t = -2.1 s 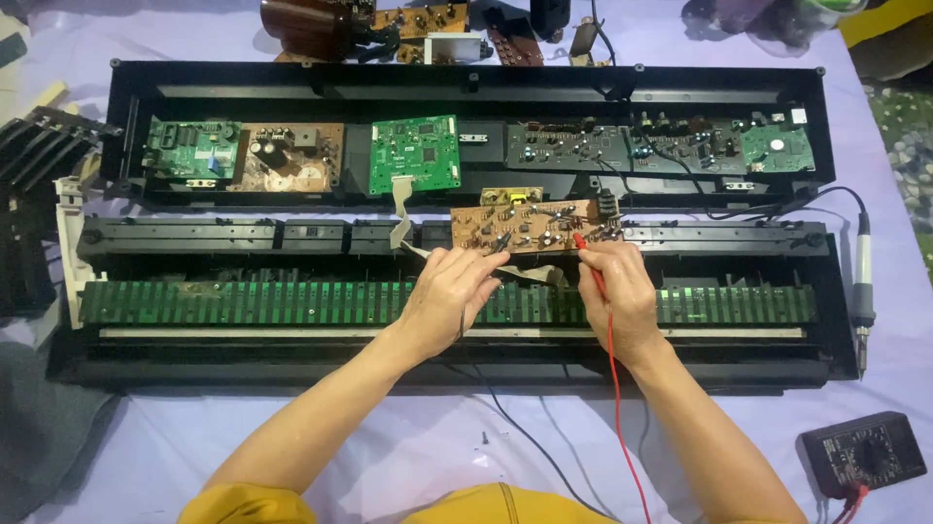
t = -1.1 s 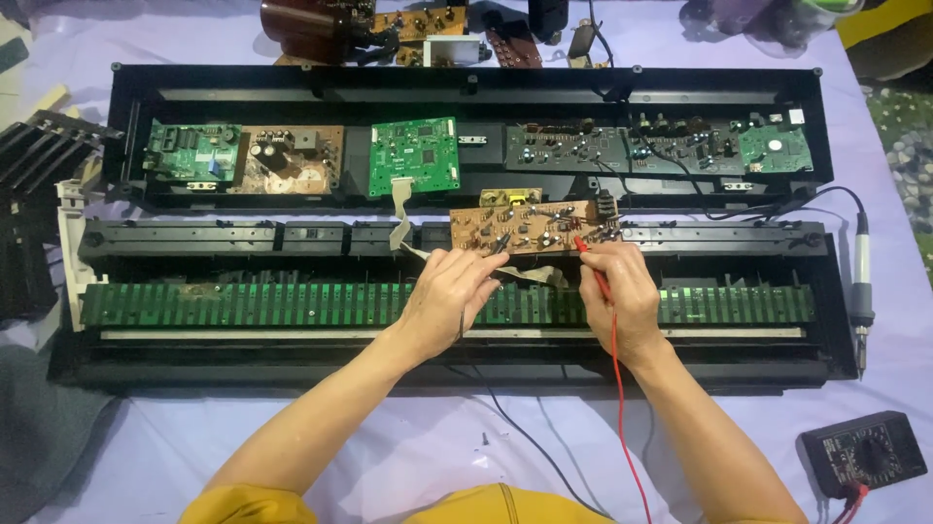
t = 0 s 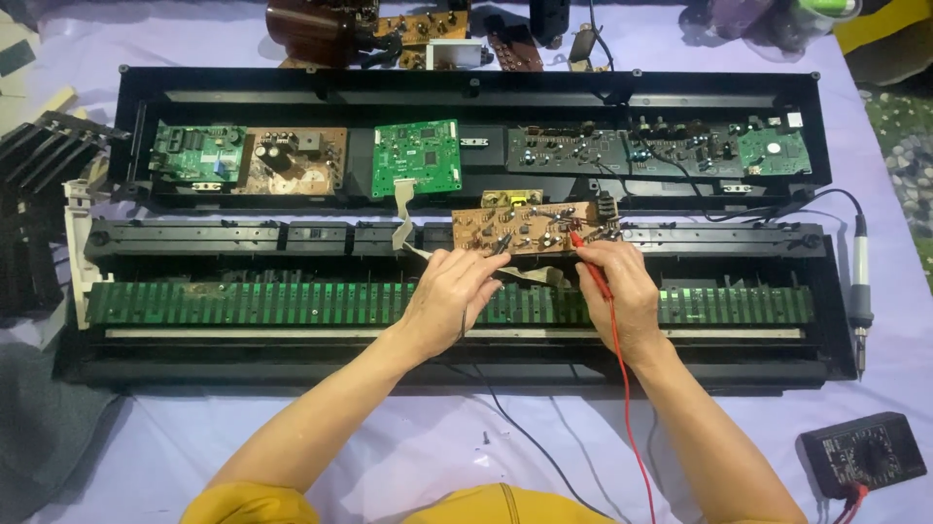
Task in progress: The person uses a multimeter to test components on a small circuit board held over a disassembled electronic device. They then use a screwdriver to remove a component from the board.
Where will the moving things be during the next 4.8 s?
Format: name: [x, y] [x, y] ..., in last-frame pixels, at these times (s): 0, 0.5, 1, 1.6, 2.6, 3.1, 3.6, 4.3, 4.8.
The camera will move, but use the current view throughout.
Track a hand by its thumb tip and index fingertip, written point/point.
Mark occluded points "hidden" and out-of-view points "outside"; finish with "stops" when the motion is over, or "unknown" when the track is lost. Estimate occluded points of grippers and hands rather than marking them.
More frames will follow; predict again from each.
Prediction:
red multimeter probe: [592, 266] [593, 267] [598, 258] [607, 259] [599, 265] [610, 254] [613, 254] [607, 258] [597, 265]
right hand: [577, 260]/[574, 247] [577, 260]/[576, 251] [584, 258]/[581, 245] [593, 255]/[589, 243] [582, 264]/[582, 249] [593, 252]/[586, 246] [597, 250]/[590, 250] [593, 254]/[588, 251] [584, 257]/[577, 254]

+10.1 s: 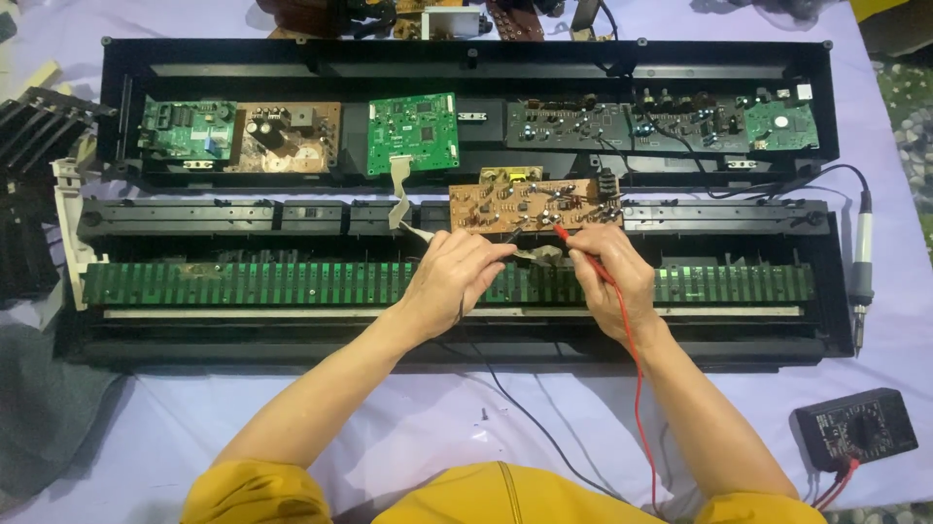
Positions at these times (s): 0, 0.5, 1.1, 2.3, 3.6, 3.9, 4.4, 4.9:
red multimeter probe: [585, 253] [581, 248] [583, 256] [571, 254] stops
right hand: [569, 247]/[565, 239] [565, 243]/[562, 235] [569, 248]/[565, 241] [557, 252]/[551, 239] [552, 254]/[544, 235] [553, 253]/[546, 236] stops

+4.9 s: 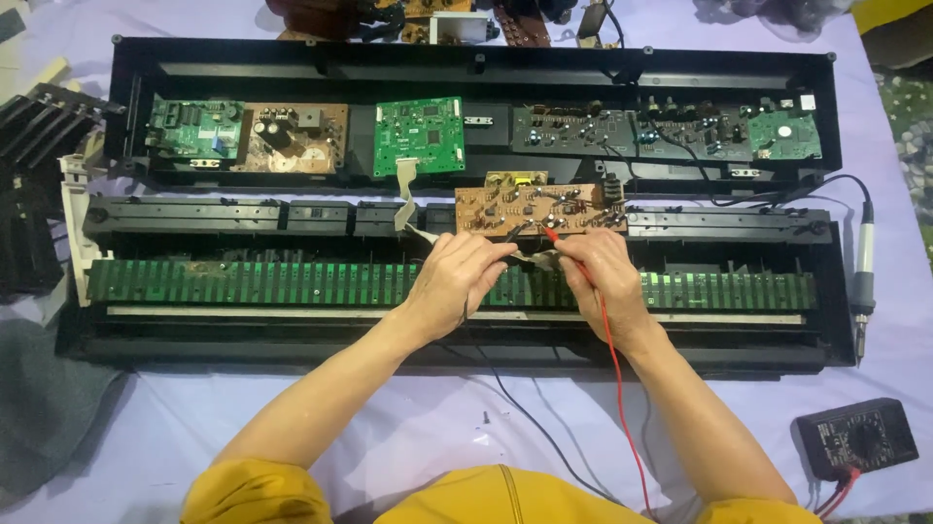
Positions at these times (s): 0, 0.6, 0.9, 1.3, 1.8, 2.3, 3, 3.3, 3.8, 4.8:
red multimeter probe: [571, 256] [571, 256] [571, 258] [572, 257] [572, 253] [573, 253] [570, 255] [573, 255] [608, 250] [605, 248]
right hand: [559, 255]/[554, 242] [560, 256]/[554, 243] [560, 257]/[556, 243] [560, 256]/[556, 243] [559, 259]/[552, 240] [561, 257]/[556, 242] [558, 258]/[551, 241] [561, 257]/[556, 241] [604, 238]/[591, 235] [599, 234]/[588, 234]

